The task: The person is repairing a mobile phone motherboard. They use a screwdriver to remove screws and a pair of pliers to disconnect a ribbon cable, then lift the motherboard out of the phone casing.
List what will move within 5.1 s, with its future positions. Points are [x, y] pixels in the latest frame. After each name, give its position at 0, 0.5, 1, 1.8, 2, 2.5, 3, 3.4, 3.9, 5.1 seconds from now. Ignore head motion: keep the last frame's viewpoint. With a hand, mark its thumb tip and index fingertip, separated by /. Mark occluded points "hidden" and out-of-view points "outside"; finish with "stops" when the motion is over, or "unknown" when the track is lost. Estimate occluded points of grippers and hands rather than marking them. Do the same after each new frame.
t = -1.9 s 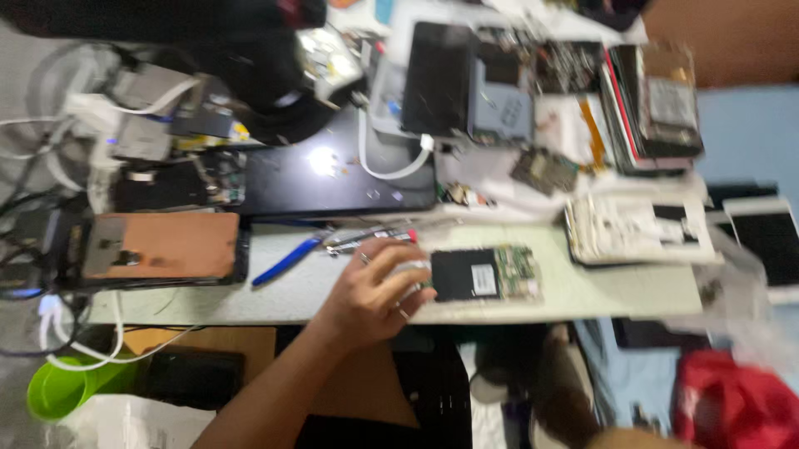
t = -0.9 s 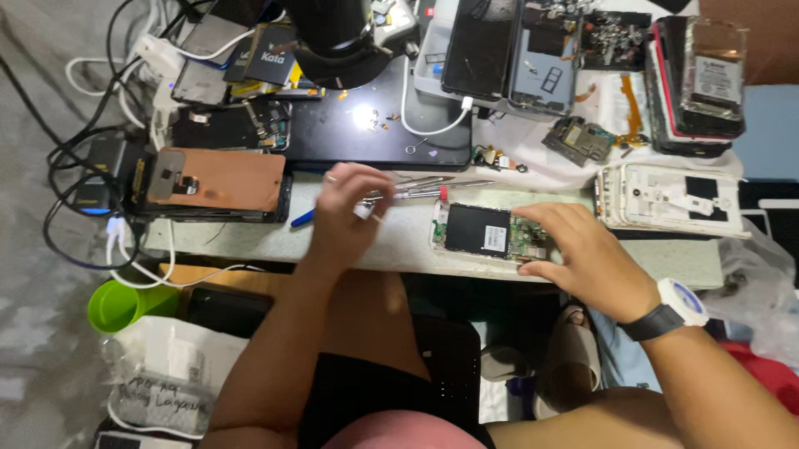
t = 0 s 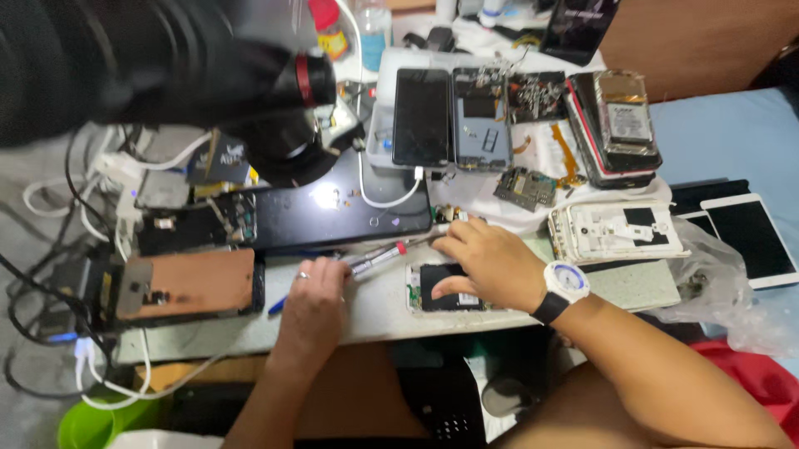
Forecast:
opened phone with green motherboard: [462, 287] [443, 285] [429, 273] [431, 274] [433, 275] [432, 273] [438, 275] [438, 273] stops
red-capped precision screwdriver: [367, 263] [352, 242] [331, 235] [346, 251] [353, 253] [363, 253] [371, 249] stops
left hand: [343, 281]/[345, 274] [341, 269]/[344, 252] [361, 259]/[340, 228] [363, 244]/[357, 236] [368, 247]/[360, 235] [380, 250]/[373, 238] [387, 247]/[380, 237] stops
right hand: [436, 298]/[439, 249] [448, 313]/[434, 253] [442, 302]/[428, 244] [474, 301]/[457, 248] [477, 298]/[460, 248] [479, 295]/[463, 245] [481, 295]/[472, 250] [481, 292]/[466, 248] [481, 297]/[465, 247] [478, 293]/[474, 245]

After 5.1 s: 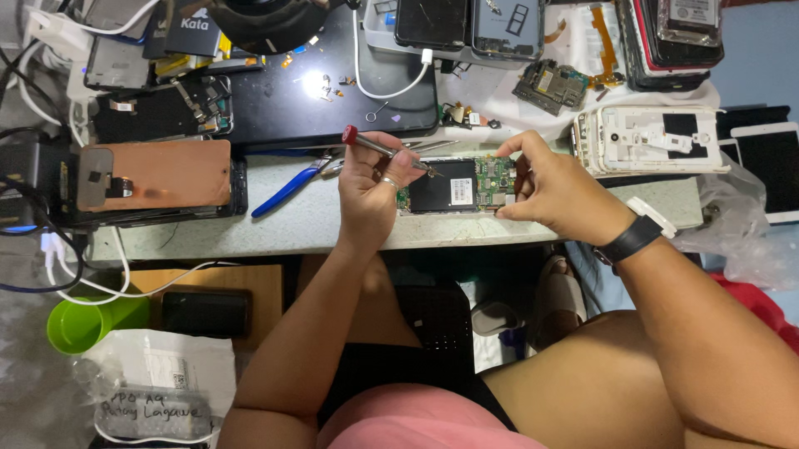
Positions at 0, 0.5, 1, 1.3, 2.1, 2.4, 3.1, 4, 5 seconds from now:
red-capped precision screwdriver: [395, 153] [393, 155] [393, 156] [393, 155] [316, 155] [361, 183] [380, 194] [387, 196] [387, 199]
left hand: [404, 155]/[398, 145] [403, 154]/[398, 144] [404, 155]/[399, 144] [404, 153]/[399, 145] [334, 155]/[346, 155] [387, 185]/[378, 174] [410, 223]/[397, 181] [413, 219]/[396, 194] [413, 221]/[396, 194]

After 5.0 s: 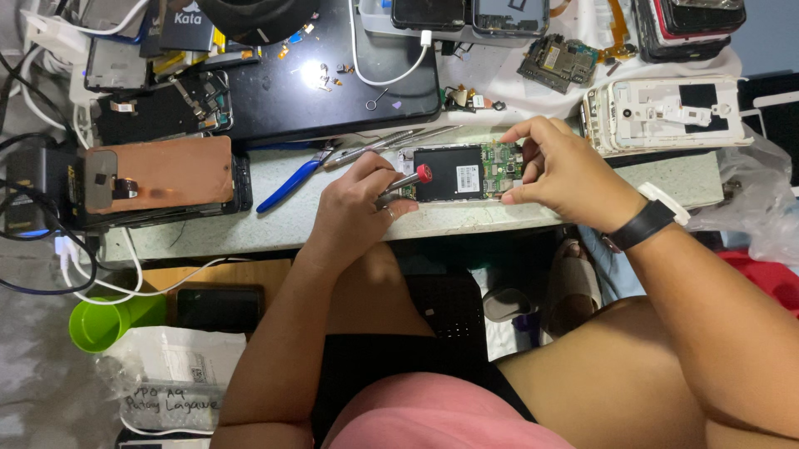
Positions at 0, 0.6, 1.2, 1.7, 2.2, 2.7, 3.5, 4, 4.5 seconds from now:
red-capped precision screwdriver: [391, 188] [391, 190] [392, 193] [369, 181] [343, 188] [337, 197] stops
left hand: [418, 210]/[400, 183] [419, 209]/[391, 195] [419, 210]/[390, 199] [395, 187]/[376, 174] [366, 188]/[355, 170] [313, 180]/[305, 170] [327, 164]/[340, 141] [322, 166]/[332, 149] [331, 164]/[331, 161]

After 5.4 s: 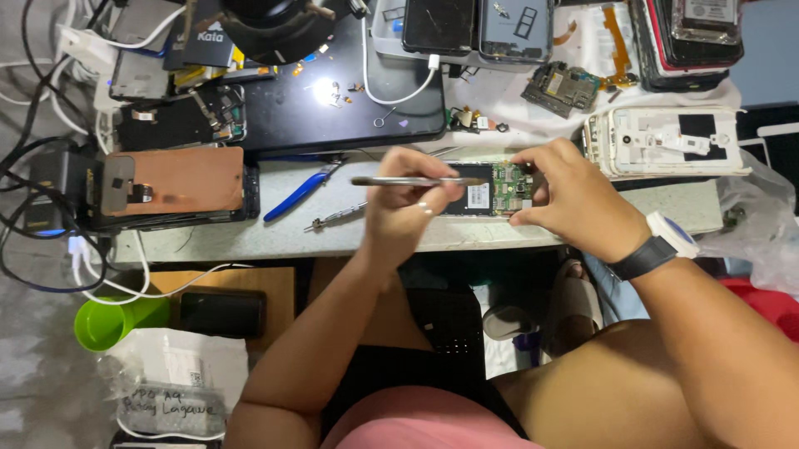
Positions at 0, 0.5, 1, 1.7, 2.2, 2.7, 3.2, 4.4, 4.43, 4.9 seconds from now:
slim metal pry tool: [416, 181] [433, 186] [438, 191] [439, 198] [443, 201] stops
left hand: [446, 186]/[435, 173] [466, 189]/[455, 181] [469, 191]/[456, 187] [469, 199]/[456, 191] [472, 202]/[462, 196] [473, 205]/[463, 197] [473, 214]/[463, 202] [470, 203]/[458, 196] stops

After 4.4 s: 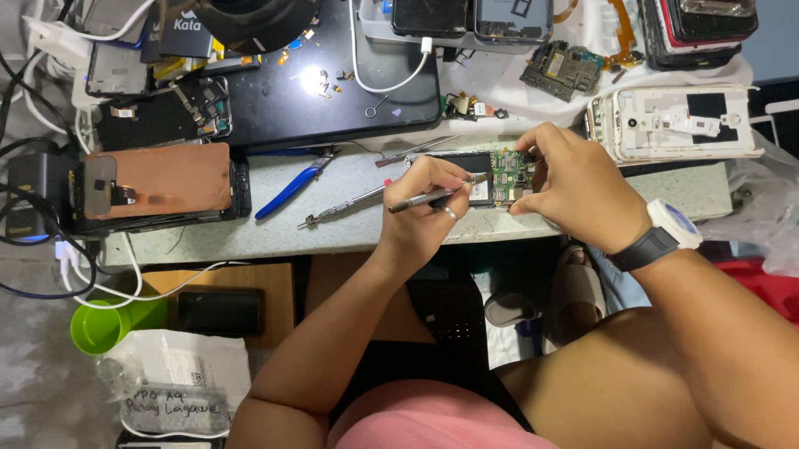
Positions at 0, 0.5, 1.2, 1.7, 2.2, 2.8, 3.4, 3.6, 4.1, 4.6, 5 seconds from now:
slim metal pry tool: [438, 193] [440, 196] [423, 169] [427, 178] [430, 179] [432, 181] stops
left hand: [468, 192]/[455, 185] [469, 196]/[457, 188] [457, 168]/[443, 168] [463, 177]/[448, 176] [464, 176]/[448, 175] [467, 178]/[453, 178] [473, 176]/[456, 179] [472, 175]/[455, 178] stops
right hand: [513, 214]/[524, 151] [512, 214]/[524, 150] [520, 203]/[510, 146] [521, 200]/[512, 147] [519, 205]/[498, 139] [518, 206]/[509, 145] [504, 197]/[490, 133] [508, 177]/[499, 131] [508, 172]/[508, 127] [516, 169]/[512, 131] [516, 187]/[515, 160]

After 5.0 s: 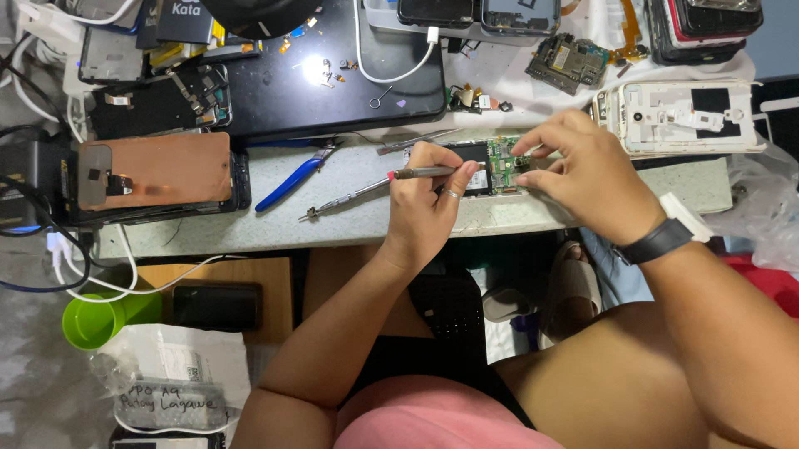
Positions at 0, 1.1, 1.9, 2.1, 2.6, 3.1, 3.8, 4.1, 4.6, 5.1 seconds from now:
opened phone with green motherboard: [472, 168] [464, 168] [465, 167] [465, 167] [465, 167] [468, 166] [470, 161] [470, 157] stops
slim metal pry tool: [441, 171] [453, 211] [453, 211] [451, 206] [450, 203] [447, 195] [450, 194] [450, 188] [452, 188] [452, 181]
left hand: [472, 165]/[456, 167] [490, 207]/[480, 199] [487, 206]/[474, 201] [485, 205]/[473, 199] [485, 200]/[472, 193] [484, 197]/[473, 190] [485, 193]/[473, 188] [485, 186]/[475, 183] [486, 188]/[478, 184] [486, 182]/[477, 177]
right hand: [519, 180]/[518, 153] [523, 194]/[521, 182] [524, 202]/[519, 190] [522, 202]/[517, 189] [516, 198]/[519, 189] [520, 192]/[525, 188] [522, 190]/[525, 181] [521, 189]/[526, 175] [519, 184]/[527, 172] [524, 177]/[530, 170]

